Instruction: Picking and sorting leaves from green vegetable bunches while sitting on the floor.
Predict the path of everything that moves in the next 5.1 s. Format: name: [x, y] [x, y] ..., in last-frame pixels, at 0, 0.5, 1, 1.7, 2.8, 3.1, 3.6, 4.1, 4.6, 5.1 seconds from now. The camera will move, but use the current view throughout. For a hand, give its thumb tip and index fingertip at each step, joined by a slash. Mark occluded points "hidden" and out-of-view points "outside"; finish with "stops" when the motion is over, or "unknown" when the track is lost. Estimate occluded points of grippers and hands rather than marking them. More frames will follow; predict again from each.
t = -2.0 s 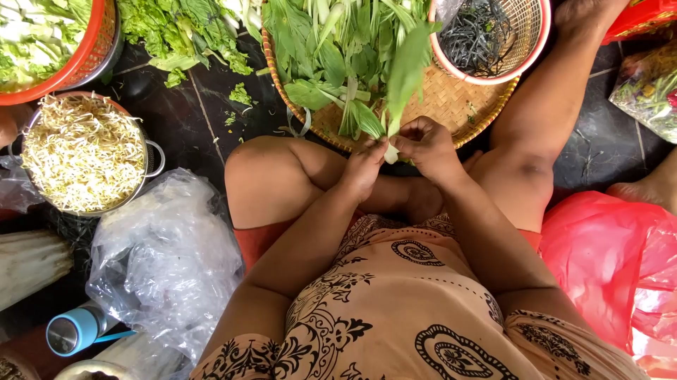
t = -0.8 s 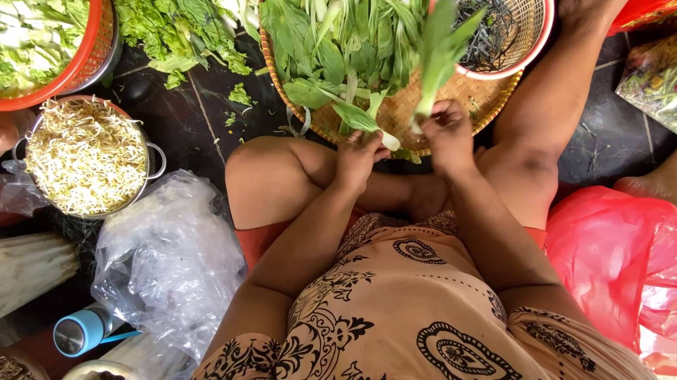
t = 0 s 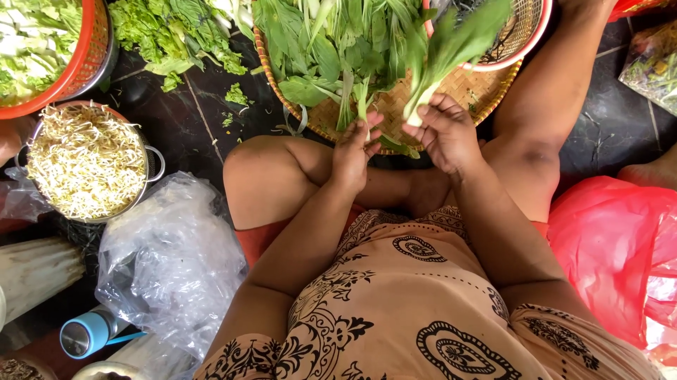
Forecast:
bunch of green leafy stalks: [423, 84] [393, 85] [341, 85] [270, 105] [322, 87] [270, 89] [299, 95] [363, 99] [369, 103] [376, 99]
left hand: [360, 121]/[373, 114] [372, 124]/[372, 118] [367, 116]/[372, 117] [296, 102]/[300, 118] [340, 115]/[348, 122] [293, 106]/[300, 104] [315, 109]/[323, 114] [354, 115]/[375, 130] [380, 136]/[380, 140] [384, 148]/[382, 146]
right hand: [421, 109]/[421, 100] [386, 130]/[389, 121] [365, 142]/[361, 128] [372, 108]/[366, 112] [329, 104]/[333, 110] [363, 95]/[347, 95] [372, 105]/[369, 101] [371, 114]/[369, 117] [380, 130]/[375, 128] [474, 27]/[477, 18]

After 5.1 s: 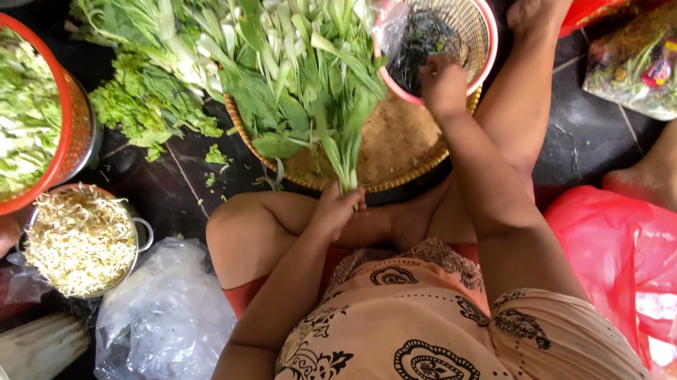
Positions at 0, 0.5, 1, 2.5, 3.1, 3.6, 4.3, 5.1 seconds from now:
bunch of green leafy stalks: [347, 148] [338, 143] [409, 183] [338, 175] [340, 170] [343, 171] [345, 183] [353, 196]
thin dark twist tie: hidden hidden hidden [361, 206] [350, 209] [351, 203] [352, 196] [346, 201]
left hand: [361, 193]/[360, 190] [358, 186]/[358, 175] [391, 230]/[397, 212] [357, 204]/[348, 199] [363, 209]/[355, 204] [359, 209]/[345, 196] [354, 203]/[358, 195] [351, 205]/[344, 203]
right hand: [427, 70]/[429, 62] [459, 47]/[457, 51] [361, 191]/[356, 185] [373, 204]/[371, 199] [358, 210]/[353, 209] [347, 217]/[345, 220] [353, 190]/[350, 188] [349, 201]/[346, 193]

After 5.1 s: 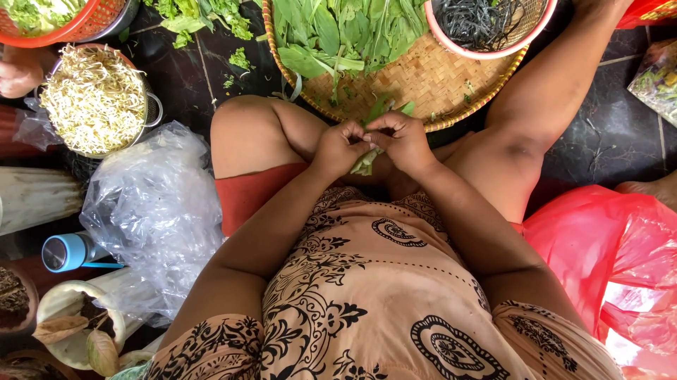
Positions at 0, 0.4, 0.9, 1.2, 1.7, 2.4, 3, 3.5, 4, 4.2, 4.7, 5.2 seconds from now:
bunch of green leafy stalks: [374, 132] [366, 131] [363, 130] [361, 129] [362, 124] [360, 122] [361, 128] [363, 133] [363, 129] [365, 130] [362, 128] [359, 121]
thin dark twist tie: [366, 135] [368, 135] [365, 138] [362, 135] [361, 139] [357, 139] [363, 145] [361, 150] [366, 146] [365, 149] [368, 145] [366, 138]
left hand: [370, 142]/[363, 138] [372, 137]/[366, 136] [364, 136]/[360, 136] [359, 137]/[355, 138] [361, 139]/[357, 141] [353, 133]/[351, 136] [357, 138]/[357, 139] [358, 140]/[357, 141] [361, 143]/[357, 142] [360, 143]/[358, 142] [360, 143]/[360, 142] [363, 138]/[363, 139]
right hand: [369, 134]/[369, 124] [374, 132]/[377, 118] [374, 144]/[359, 127] [366, 151]/[361, 123] [360, 147]/[365, 136] [362, 146]/[362, 130] [368, 145]/[368, 138] [393, 138]/[385, 130] [376, 146]/[374, 137] [391, 138]/[393, 132] [378, 142]/[378, 137] [382, 127]/[383, 128]

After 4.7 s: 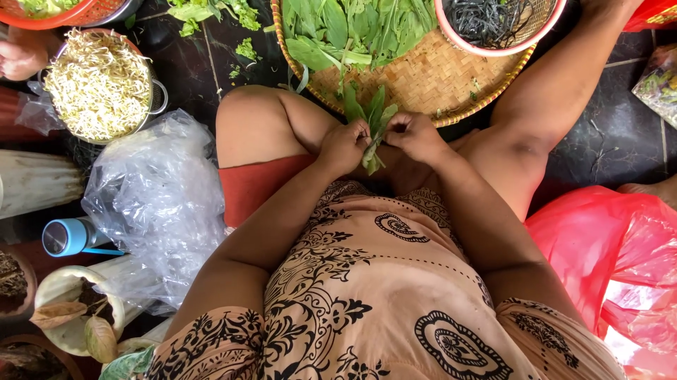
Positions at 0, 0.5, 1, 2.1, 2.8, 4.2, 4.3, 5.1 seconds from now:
bunch of green leafy stalks: [370, 122] [367, 116] [367, 105] [361, 103] [352, 103] [372, 107] [373, 106] [366, 106]
thin dark twist tie: [376, 140] [373, 133] [372, 130] [366, 132] [369, 118] [374, 132] stops
left hand: [368, 138]/[367, 137] [370, 133]/[371, 134] [370, 136]/[363, 130] [363, 128]/[365, 131] [358, 133]/[349, 116] [367, 134]/[351, 109] [367, 134]/[353, 108] [365, 134]/[359, 103]
right hand: [386, 138]/[385, 132] [389, 123]/[390, 123] [379, 132]/[378, 129] [366, 137]/[368, 129] [369, 131]/[370, 127] [378, 133]/[385, 127] [378, 133]/[384, 126] [374, 128]/[381, 126]

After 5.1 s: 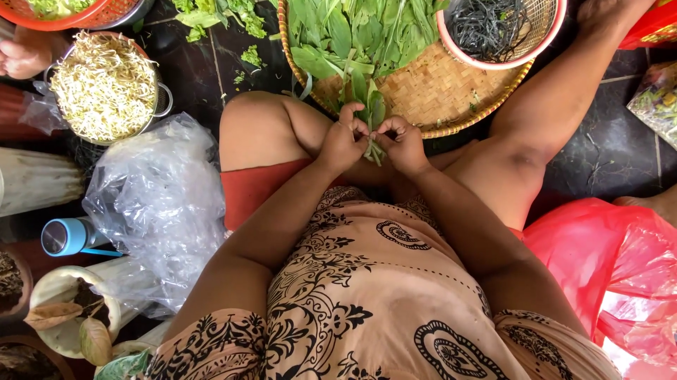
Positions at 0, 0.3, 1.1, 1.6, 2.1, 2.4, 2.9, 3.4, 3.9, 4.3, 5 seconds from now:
bunch of green leafy stalks: [367, 111] [366, 113] [373, 115] [375, 110] [402, 99] outside hidden hidden hidden hidden hidden
left hand: [365, 139]/[360, 109] [366, 138]/[360, 108] [373, 134]/[375, 130] [368, 133]/[363, 135] [375, 118]/[372, 109] [411, 161]/[410, 142] [398, 150]/[401, 137] [400, 163]/[406, 152] [400, 164]/[406, 154] [401, 165]/[408, 155] [401, 167]/[413, 159]
right hand: [375, 133]/[381, 131] [371, 133]/[372, 131] [381, 134]/[377, 138] [390, 128]/[388, 128] [411, 134]/[421, 118] [452, 9]/outside outside outside outside outside outside

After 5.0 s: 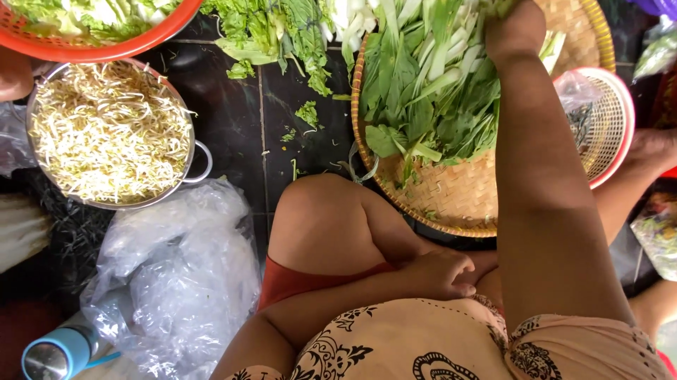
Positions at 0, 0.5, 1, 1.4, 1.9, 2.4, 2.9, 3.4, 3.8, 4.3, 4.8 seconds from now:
bunch of green leafy stalks: hidden hidden [539, 100] [451, 114] [493, 117] [461, 217] [434, 195] [452, 192] [444, 185] [439, 171] [446, 177]
left hand: [468, 291]/[466, 269] [467, 290]/[464, 270] [468, 289]/[467, 266] [468, 290]/[465, 268] [480, 278]/[467, 267] [443, 212]/[467, 219] [446, 217]/[440, 235] [456, 230]/[455, 220] [441, 212]/[437, 220] [437, 211]/[439, 205] [442, 217]/[445, 209]
right hand: [497, 24]/[503, 27] [453, 57]/[473, 52] [630, 56]/[646, 52] [452, 74]/[475, 70] [523, 76]/[526, 63] [466, 232]/[473, 232] [455, 240]/[467, 235] [454, 233]/[470, 228] [445, 242]/[450, 231] [554, 124]/[561, 111] outside

